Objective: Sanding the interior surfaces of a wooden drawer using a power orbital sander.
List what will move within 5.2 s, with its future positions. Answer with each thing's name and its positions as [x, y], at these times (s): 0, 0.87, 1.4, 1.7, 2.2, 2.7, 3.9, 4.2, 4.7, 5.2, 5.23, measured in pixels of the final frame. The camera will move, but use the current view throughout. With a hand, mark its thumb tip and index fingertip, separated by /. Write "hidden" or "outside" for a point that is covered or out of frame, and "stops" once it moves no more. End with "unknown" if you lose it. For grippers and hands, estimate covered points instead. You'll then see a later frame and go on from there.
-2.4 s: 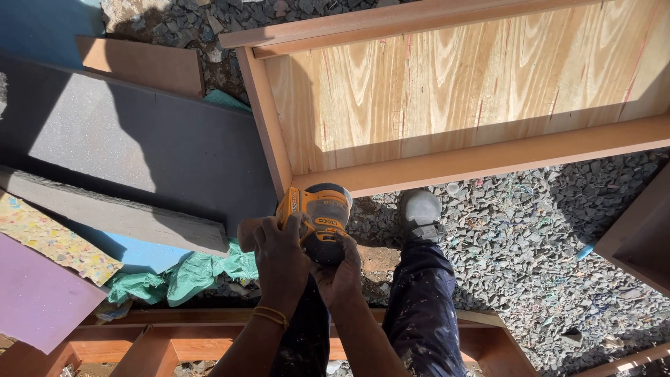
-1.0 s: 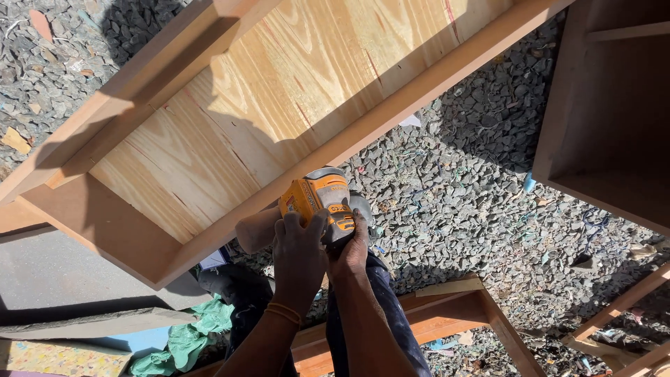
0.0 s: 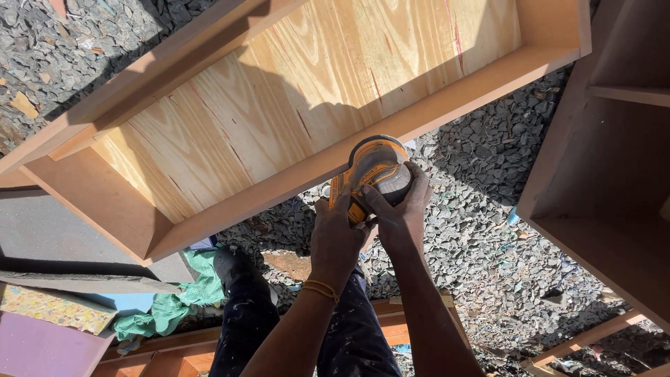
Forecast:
orange and black orbital sander: [375, 178] [262, 228] [167, 254] [117, 271] [102, 293] [127, 285] [67, 290] [73, 296] [79, 304] [88, 308] [87, 307]
left hand: [369, 224]/[348, 185] [273, 268]/[251, 241] [184, 294]/[167, 269] [134, 302]/[121, 284] [117, 322]/[115, 312] [142, 315]/[133, 301] [111, 310]/[99, 301] [115, 318]/[108, 308] [113, 326]/[106, 319] [124, 328]/[118, 320] [122, 328]/[115, 318]
right hand: [368, 184]/[407, 166] [237, 243]/[282, 212] [138, 275]/[169, 238] [93, 291]/[117, 253] [81, 320]/[98, 281] [109, 306]/[133, 269] [20, 332]/[46, 294] [28, 339]/[49, 304] [40, 339]/[68, 305] [43, 342]/[73, 310] [43, 341]/[72, 309]

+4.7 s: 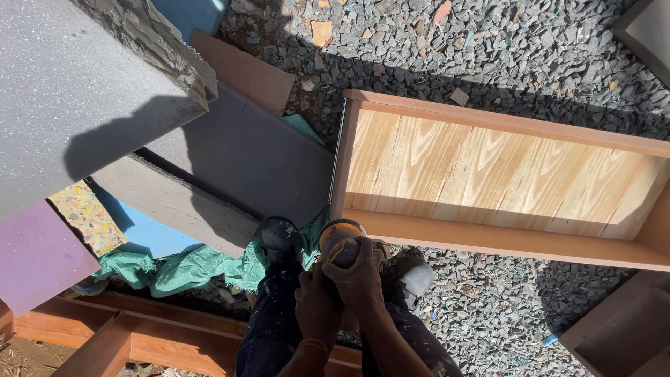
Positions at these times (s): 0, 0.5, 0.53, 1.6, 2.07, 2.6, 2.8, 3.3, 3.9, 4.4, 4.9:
orange and black orbital sander: [341, 246] [350, 255] [351, 254] [364, 248] [347, 222] [342, 239] [350, 250] [345, 238] [333, 193] [353, 161] [371, 126]
left hand: [344, 283]/[325, 271] [349, 291]/[332, 278] [351, 291]/[333, 275] [348, 283]/[338, 265] [325, 250]/[321, 226] [315, 260]/[320, 230] [318, 267]/[329, 238] [315, 266]/[321, 231] [307, 228]/[304, 198] [327, 188]/[322, 167] [348, 160]/[345, 145]
right hand: [326, 266]/[350, 244] [337, 272]/[359, 253] [339, 271]/[360, 252] [353, 262]/[381, 243] [341, 222]/[371, 226] [339, 241]/[365, 254] [348, 248]/[370, 261] [331, 237]/[362, 248] [315, 190]/[357, 193] [341, 149]/[394, 163] [368, 113]/[410, 118]

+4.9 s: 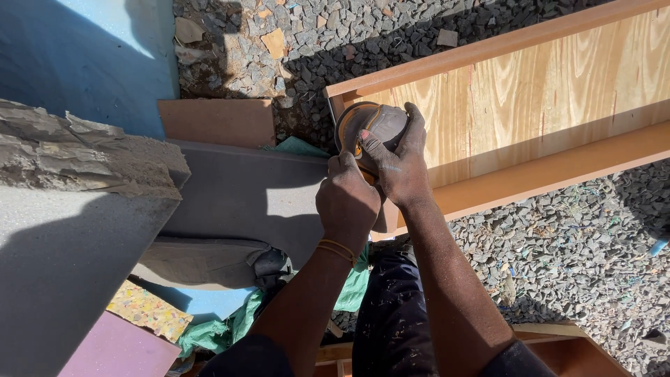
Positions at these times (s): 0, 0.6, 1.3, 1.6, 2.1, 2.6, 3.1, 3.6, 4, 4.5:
orange and black orbital sander: [370, 133] [347, 128] [371, 218] [349, 185] [323, 159] [362, 233] [365, 146] [378, 177] [390, 224] [372, 181]
left hand: [360, 178]/[351, 164] [354, 171]/[332, 155] [357, 266]/[347, 237] [332, 224]/[327, 205] [302, 182]/[301, 185] [344, 263]/[340, 238] [377, 205]/[351, 157] [330, 172]/[317, 158] [308, 187]/[336, 190] [311, 189]/[321, 180]
right hand: [360, 126]/[409, 104] [326, 123]/[375, 101] [344, 232]/[393, 219] [305, 204]/[356, 178] [299, 182]/[318, 173] [343, 261]/[391, 239] [354, 148]/[417, 113] [385, 167]/[423, 138] [387, 217]/[428, 191] [363, 190]/[405, 143]

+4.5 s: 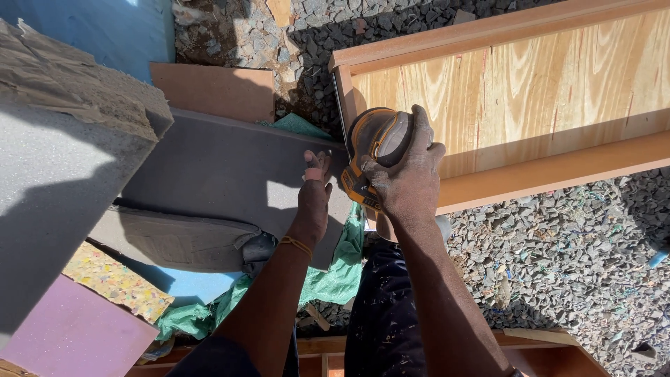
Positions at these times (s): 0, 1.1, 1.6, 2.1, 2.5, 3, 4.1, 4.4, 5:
orange and black orbital sander: [377, 150] [353, 112] [371, 224] [387, 221] [379, 155] [351, 140] [451, 199] [418, 202] [425, 253]
left hand: [308, 158]/[319, 154] [300, 190]/[338, 197] [291, 187]/[330, 185] [314, 174]/[348, 182] [305, 137]/[319, 141] [274, 153]/[326, 151] [357, 192]/[367, 215] [352, 197]/[369, 215] [411, 200]/[386, 180]
right hand: [367, 159]/[418, 109] [338, 134]/[371, 60] [350, 243]/[398, 206] [374, 237]/[426, 199] [368, 163]/[424, 119] [339, 150]/[392, 101] [428, 192]/[469, 150] [396, 206]/[427, 158] [415, 255]/[456, 256]

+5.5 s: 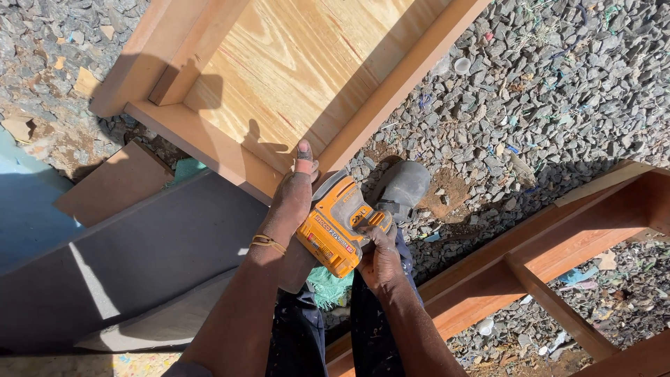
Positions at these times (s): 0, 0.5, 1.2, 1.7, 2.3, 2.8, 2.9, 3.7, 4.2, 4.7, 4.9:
orange and black orbital sander: [342, 222] [445, 116] [462, 99] [513, 47] outside outside outside outside outside outside outside
left hand: [304, 139]/[318, 165] [372, 39]/[372, 98] outside/[406, 59] outside/[483, 19] outside outside outside outside outside outside outside
right hand: [361, 230]/[376, 216] [467, 121]/[482, 114] [486, 103]/[495, 104] [547, 41]/[550, 55] outside outside outside outside outside outside outside

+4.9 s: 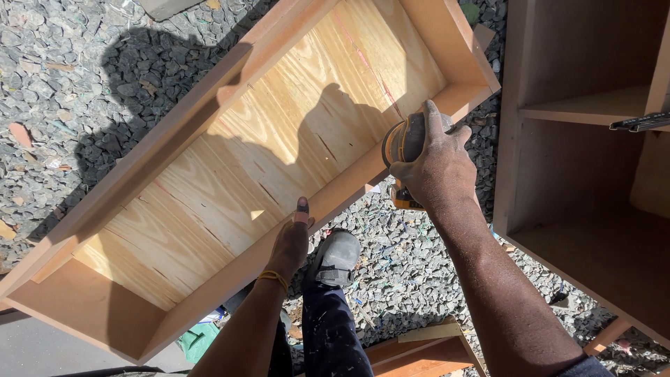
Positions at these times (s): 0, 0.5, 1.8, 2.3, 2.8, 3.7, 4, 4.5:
orange and black orbital sander: [410, 155] [312, 232] [276, 265] [404, 198] [490, 85] [489, 124] [492, 110] [478, 64]
left hand: [305, 198]/[312, 217] [268, 242]/[276, 238] [242, 291]/[240, 277] [291, 274]/[286, 249] [512, 113]/[469, 111] [549, 155]/[492, 123] [549, 127]/[490, 113] [529, 60]/[474, 68]
right hand: [397, 170]/[428, 102] [298, 261]/[305, 203] [261, 295]/[272, 242] [399, 208]/[455, 173] [473, 109]/[532, 55] [482, 136]/[533, 105] [482, 131]/[540, 93] [464, 98]/[517, 30]

